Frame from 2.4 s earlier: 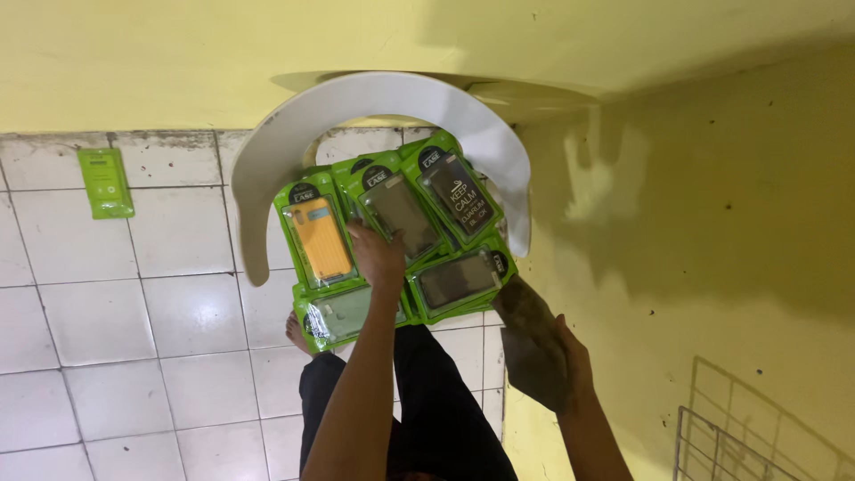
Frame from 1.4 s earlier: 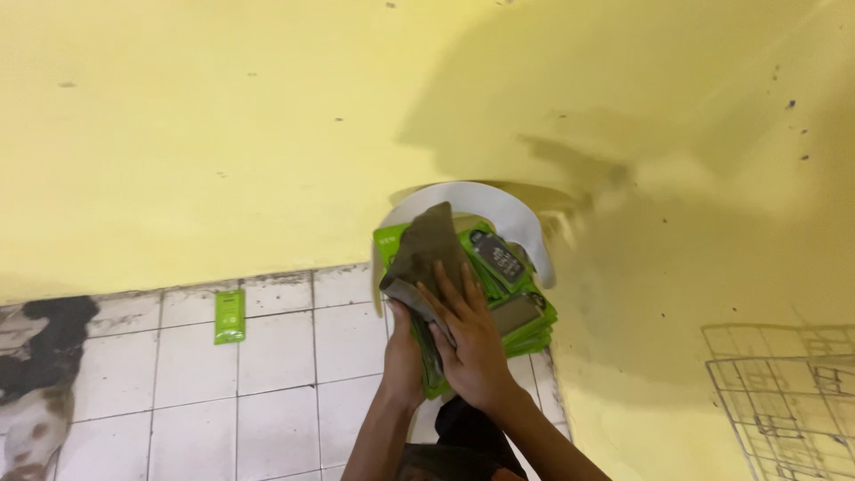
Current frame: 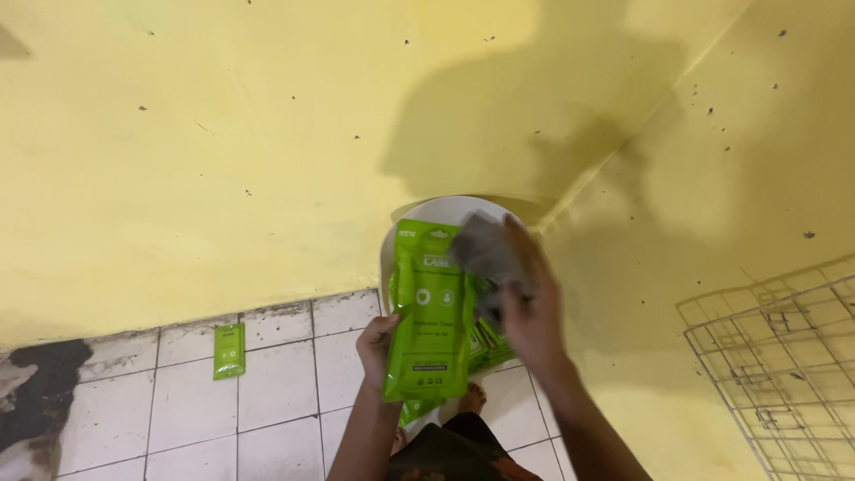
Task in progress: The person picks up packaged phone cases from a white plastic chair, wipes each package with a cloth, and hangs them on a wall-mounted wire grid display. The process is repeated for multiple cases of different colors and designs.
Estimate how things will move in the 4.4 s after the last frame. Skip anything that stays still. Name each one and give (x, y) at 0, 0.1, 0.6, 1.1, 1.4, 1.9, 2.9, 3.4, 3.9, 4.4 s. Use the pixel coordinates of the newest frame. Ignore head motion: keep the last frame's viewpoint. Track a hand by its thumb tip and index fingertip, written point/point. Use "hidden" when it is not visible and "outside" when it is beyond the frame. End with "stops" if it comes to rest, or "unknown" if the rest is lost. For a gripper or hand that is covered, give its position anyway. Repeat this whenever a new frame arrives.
gray-brown wiping cloth: (489, 257) (439, 282) (422, 326) (481, 341) (508, 281) (464, 317) (445, 292) stops
gray phone case in green package: (429, 311) (440, 320) (384, 291) (443, 298) (427, 321) (418, 328) (344, 374) outside outside outside
left hand: (393, 314)/(426, 302) (409, 305)/(443, 293) (343, 277)/(382, 245) (444, 319)/(412, 275) (426, 329)/(419, 308) (415, 331)/(401, 317) (329, 383)/(326, 373) outside outside outside
right hand: (501, 284)/(499, 234) (451, 298)/(436, 243) (422, 382)/(408, 345) (494, 309)/(470, 304) (525, 286)/(514, 298) (471, 295)/(469, 299) (353, 343)/(355, 353) (163, 451)/(171, 463) outside outside

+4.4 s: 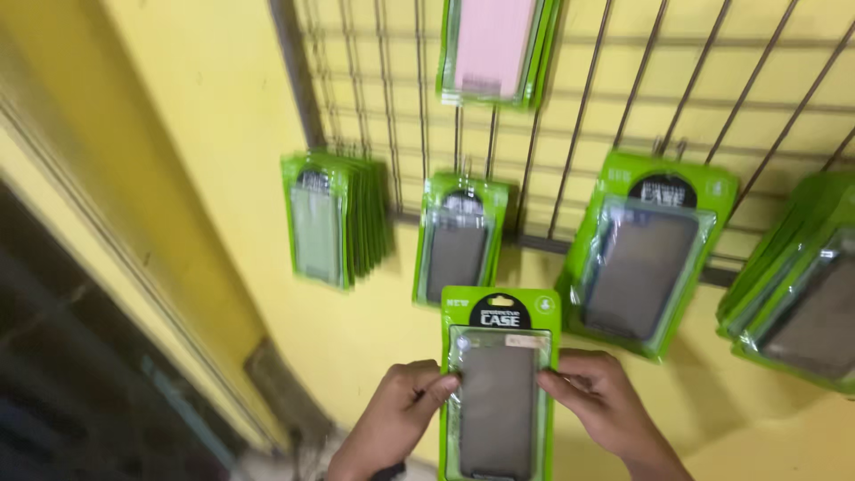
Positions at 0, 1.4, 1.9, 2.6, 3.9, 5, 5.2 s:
gray phone case in green package: (498, 394) (549, 71) (517, 63) hidden hidden hidden hidden
left hand: (455, 380)/(430, 398) (508, 46)/(470, 109) (477, 87)/(459, 138) outside outside outside outside
right hand: (540, 376)/(531, 378) (616, 42)/(623, 93) (573, 78)/(599, 97) outside outside outside outside

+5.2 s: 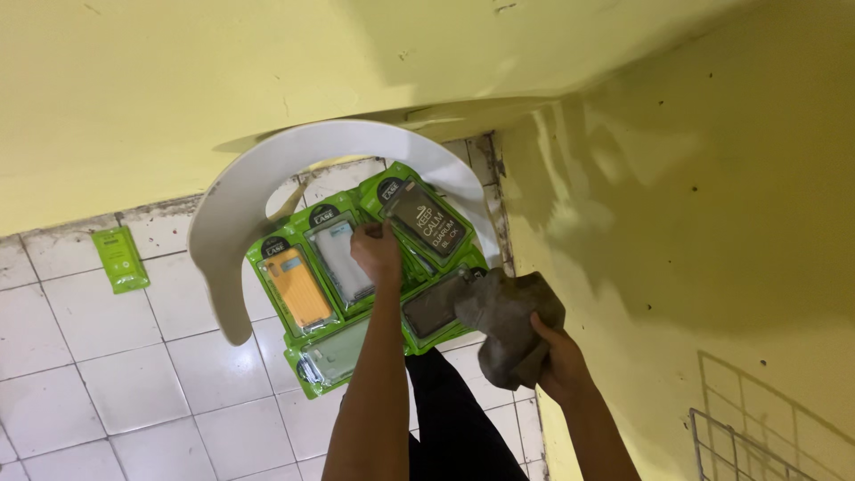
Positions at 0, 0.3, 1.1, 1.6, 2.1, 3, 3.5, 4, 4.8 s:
gray-brown wiping cloth: (512, 322) (505, 330) outside outside hidden outside outside outside (371, 334)
black Keep Calm case in green package: (423, 218) (412, 220) (311, 373) outside outside outside outside outside (250, 429)
left hand: (387, 222)/(380, 229) (379, 225)/(375, 231) outside/(190, 466) outside outside outside outside outside (206, 468)/(206, 437)
right hand: (538, 316)/(520, 309) (535, 325)/(519, 314) outside outside unknown

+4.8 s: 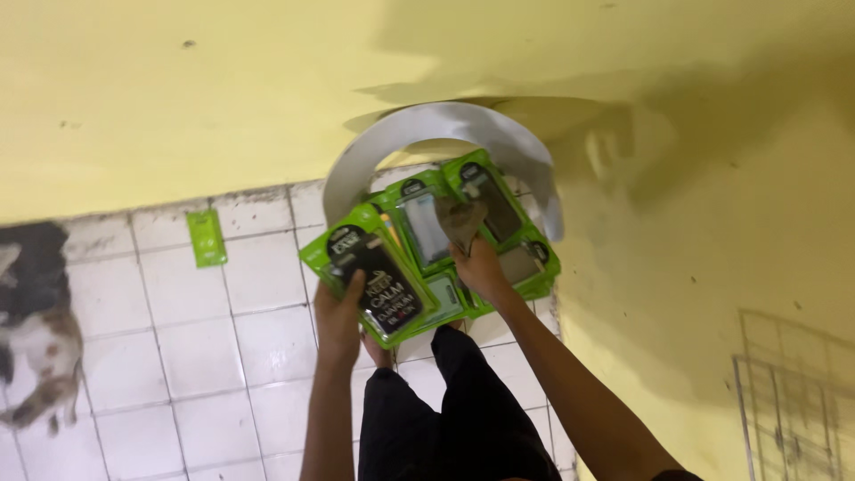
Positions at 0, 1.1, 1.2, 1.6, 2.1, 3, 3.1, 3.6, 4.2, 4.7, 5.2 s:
gray-brown wiping cloth: (460, 222) (348, 351) stops
black Keep Calm case in green package: (374, 278) (186, 447) (154, 468) outside outside hidden hidden hidden hidden hidden hidden
left hand: (360, 277)/(356, 264) (112, 469)/(127, 439) outside outside outside unknown
right hand: (450, 246)/(454, 237) (177, 405)/(194, 408) (144, 427)/(163, 426) outside outside unknown

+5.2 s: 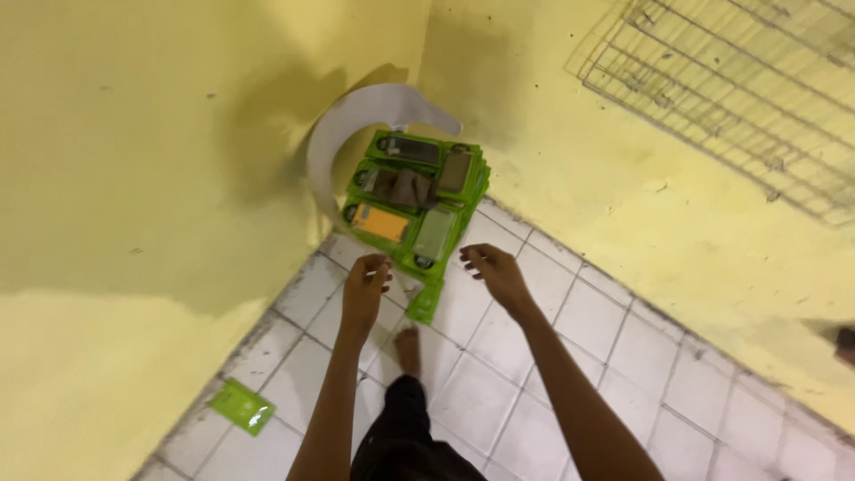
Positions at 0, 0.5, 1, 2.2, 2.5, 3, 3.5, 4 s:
gray-brown wiping cloth: (407, 188) (407, 188) (390, 158) (451, 45) (397, 28) (430, 41) (403, 20) (415, 82)
clear phone case in green package: (378, 183) (378, 183) (378, 183) (405, 146) (431, 126) (410, 112) (408, 91) (344, 96)
left hand: (382, 269)/(384, 261) (376, 188)/(371, 188) (395, 203)/(391, 206) (417, 157)/(396, 160) (452, 119)/(411, 93) (446, 138)/(388, 116) (421, 96)/(418, 76) (349, 108)/(341, 97)
right hand: (473, 256)/(464, 256) (416, 174)/(419, 166) (400, 155)/(401, 153) (462, 46)/(449, 47) (409, 64)/(383, 19) outside/(411, 13) (434, 73)/(406, 21) (468, 103)/(439, 75)

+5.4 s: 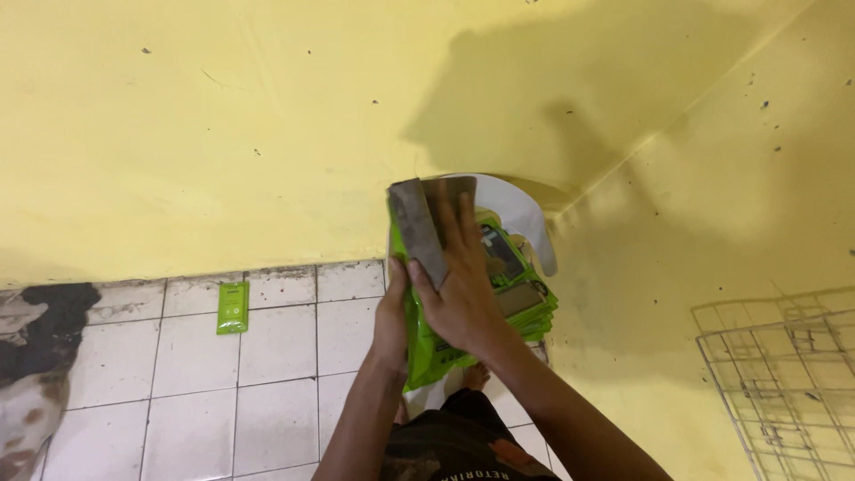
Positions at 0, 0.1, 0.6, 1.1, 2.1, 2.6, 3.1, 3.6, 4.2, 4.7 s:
gray-brown wiping cloth: (430, 224) (421, 234) (410, 306) (467, 335) (444, 288) (460, 282) (460, 282) hidden hidden hidden
clear phone case in green package: (427, 301) (417, 308) (394, 265) (441, 331) (409, 328) (295, 380) (75, 480) outside hidden hidden
left hand: (393, 264)/(435, 249) (384, 259)/(424, 246) (357, 242)/(406, 226) (427, 298)/(419, 294) (399, 311)/(395, 318) (287, 365)/(279, 363) (39, 478)/(10, 465) outside unknown
right hand: (406, 261)/(405, 210) (402, 269)/(400, 217) (399, 354)/(390, 311) (479, 306)/(462, 314) (457, 296)/(459, 290) (308, 357)/(303, 351) (97, 432)/(96, 430) outside unknown

